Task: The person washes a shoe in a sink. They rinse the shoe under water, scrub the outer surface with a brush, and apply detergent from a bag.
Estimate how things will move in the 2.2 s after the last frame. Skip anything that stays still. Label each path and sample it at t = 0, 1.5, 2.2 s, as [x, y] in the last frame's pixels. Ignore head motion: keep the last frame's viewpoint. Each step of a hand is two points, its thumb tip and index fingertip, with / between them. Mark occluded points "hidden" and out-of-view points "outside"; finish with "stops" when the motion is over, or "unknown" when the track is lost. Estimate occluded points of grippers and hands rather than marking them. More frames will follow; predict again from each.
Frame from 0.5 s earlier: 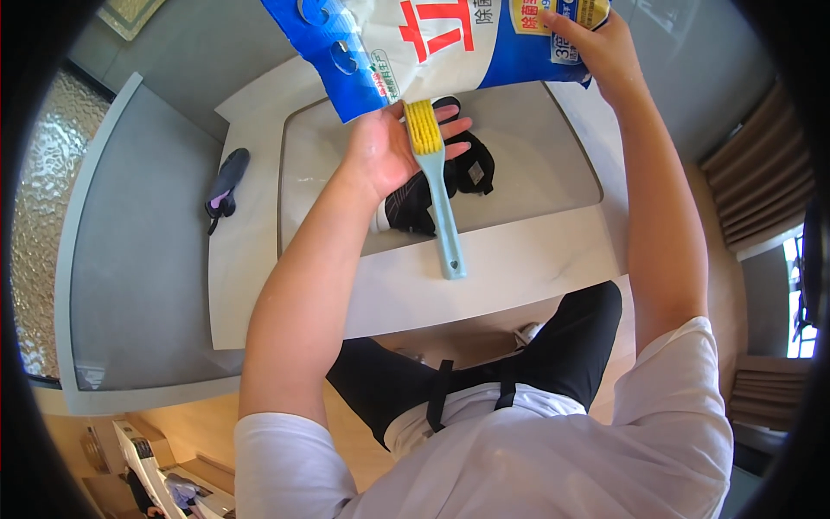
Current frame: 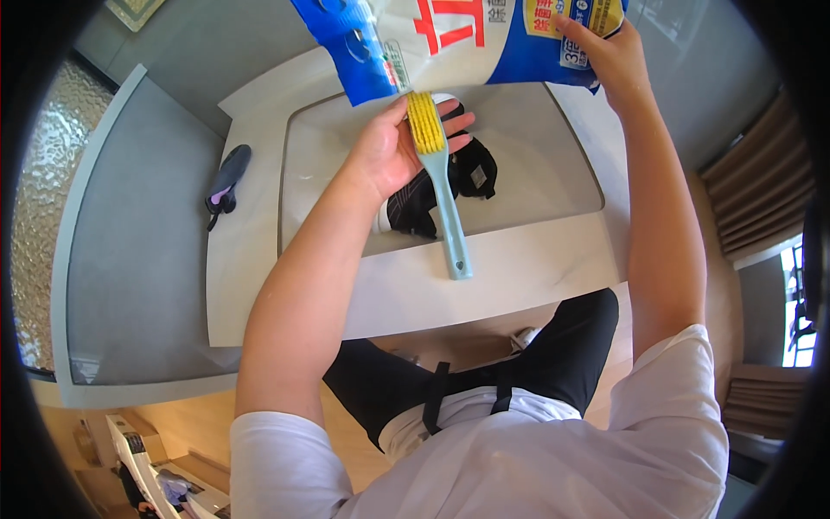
right hand: [556, 19]/[563, 5] [563, 25]/[578, 19] [566, 23]/[578, 16]

